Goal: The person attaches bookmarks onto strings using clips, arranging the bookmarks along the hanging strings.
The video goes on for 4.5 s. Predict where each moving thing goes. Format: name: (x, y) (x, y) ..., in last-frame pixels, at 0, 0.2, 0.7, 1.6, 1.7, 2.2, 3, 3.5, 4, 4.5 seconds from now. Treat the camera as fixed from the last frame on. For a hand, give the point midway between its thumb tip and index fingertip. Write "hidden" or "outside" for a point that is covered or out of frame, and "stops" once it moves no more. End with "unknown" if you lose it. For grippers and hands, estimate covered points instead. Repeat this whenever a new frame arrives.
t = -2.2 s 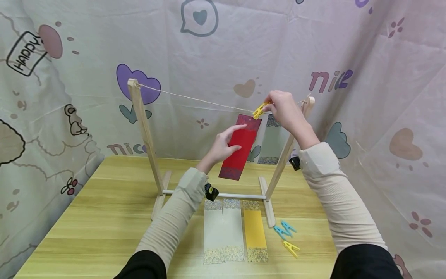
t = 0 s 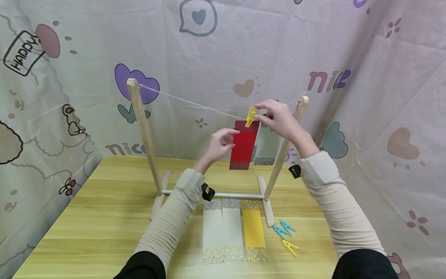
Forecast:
left hand: (233, 138) (229, 140) (223, 145) (220, 162) (220, 164) (220, 175) (218, 189) (217, 197) (215, 206) (212, 213)
right hand: (251, 113) (252, 116) (258, 124) (262, 145) (261, 147) (262, 157) (263, 170) (264, 178) (267, 189) (269, 200)

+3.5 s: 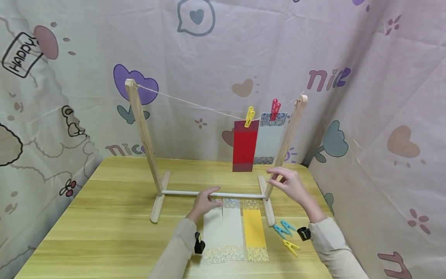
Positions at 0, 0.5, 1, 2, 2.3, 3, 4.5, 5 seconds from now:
left hand: (217, 197) (215, 206) (212, 213) (212, 220) (212, 220) (210, 221) stops
right hand: (264, 178) (267, 189) (269, 200) (272, 226) (275, 230) (276, 235) (278, 233) (280, 227)

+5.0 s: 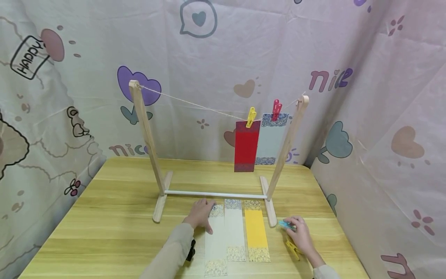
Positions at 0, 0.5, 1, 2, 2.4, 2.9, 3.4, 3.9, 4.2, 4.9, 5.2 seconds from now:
white bookmark with patterned ends: (215, 239) (215, 238) (214, 235) (213, 229) (213, 220) (213, 212) (212, 203) (212, 194) (212, 188) (212, 177) (214, 172)
blue clip: (285, 225) (284, 220) (281, 216) (272, 203) (269, 196) (264, 188) (258, 178) (254, 164) (252, 155) (247, 134) (244, 124)
left hand: (210, 220) (212, 219) (212, 213) (211, 210) (210, 202) (209, 195) (207, 186) (206, 176) (206, 172) (207, 161) (208, 156)
right hand: (282, 227) (281, 223) (281, 218) (271, 204) (268, 196) (264, 187) (259, 179) (256, 166) (254, 155) (249, 133) (246, 124)

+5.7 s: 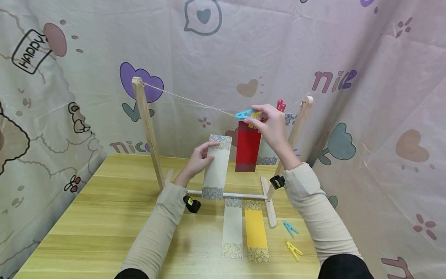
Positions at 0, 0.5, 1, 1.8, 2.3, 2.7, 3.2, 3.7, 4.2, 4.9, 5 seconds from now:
white bookmark with patterned ends: (217, 167) (216, 159) (216, 153) (219, 150) (218, 148) (218, 148) (227, 147) stops
blue clip: (245, 115) (241, 112) (237, 112) (232, 117) stops
left hand: (212, 150) (211, 143) (211, 137) (216, 136) (217, 135) (218, 136) (212, 141) (209, 145) (211, 154) (214, 169) (215, 171)
right hand: (244, 111) (239, 107) (235, 108) (231, 113) (229, 118) (228, 116) (236, 115) (246, 128) (251, 142) (258, 157) (260, 159)

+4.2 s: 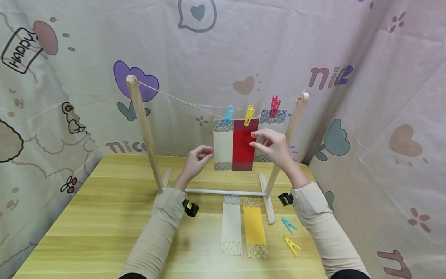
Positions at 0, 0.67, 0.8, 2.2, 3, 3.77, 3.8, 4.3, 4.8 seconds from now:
left hand: (208, 153) (211, 167) (212, 169) (220, 190) (227, 203) (224, 214) stops
right hand: (248, 140) (255, 155) (257, 157) (272, 181) (278, 202) (275, 228) (276, 230) (283, 243) (288, 247)

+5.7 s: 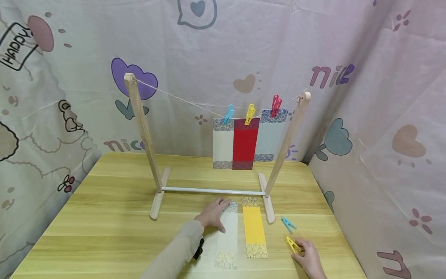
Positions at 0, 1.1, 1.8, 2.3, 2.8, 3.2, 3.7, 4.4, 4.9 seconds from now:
white bookmark with patterned ends: (227, 235) (228, 236) (224, 229) (222, 226) (221, 220) (220, 215) (217, 209) (213, 199) (210, 192)
yellow clip: (293, 245) (288, 232) (284, 224) (279, 217) (273, 202) (269, 192) (265, 181) (255, 159) (246, 145)
left hand: (224, 218) (222, 219) (219, 219) (216, 219) (214, 206) (214, 200) (212, 194) (207, 185) (204, 178)
right hand: (292, 253) (287, 236) (282, 228) (278, 220) (272, 206) (269, 195) (266, 183) (258, 160) (248, 144)

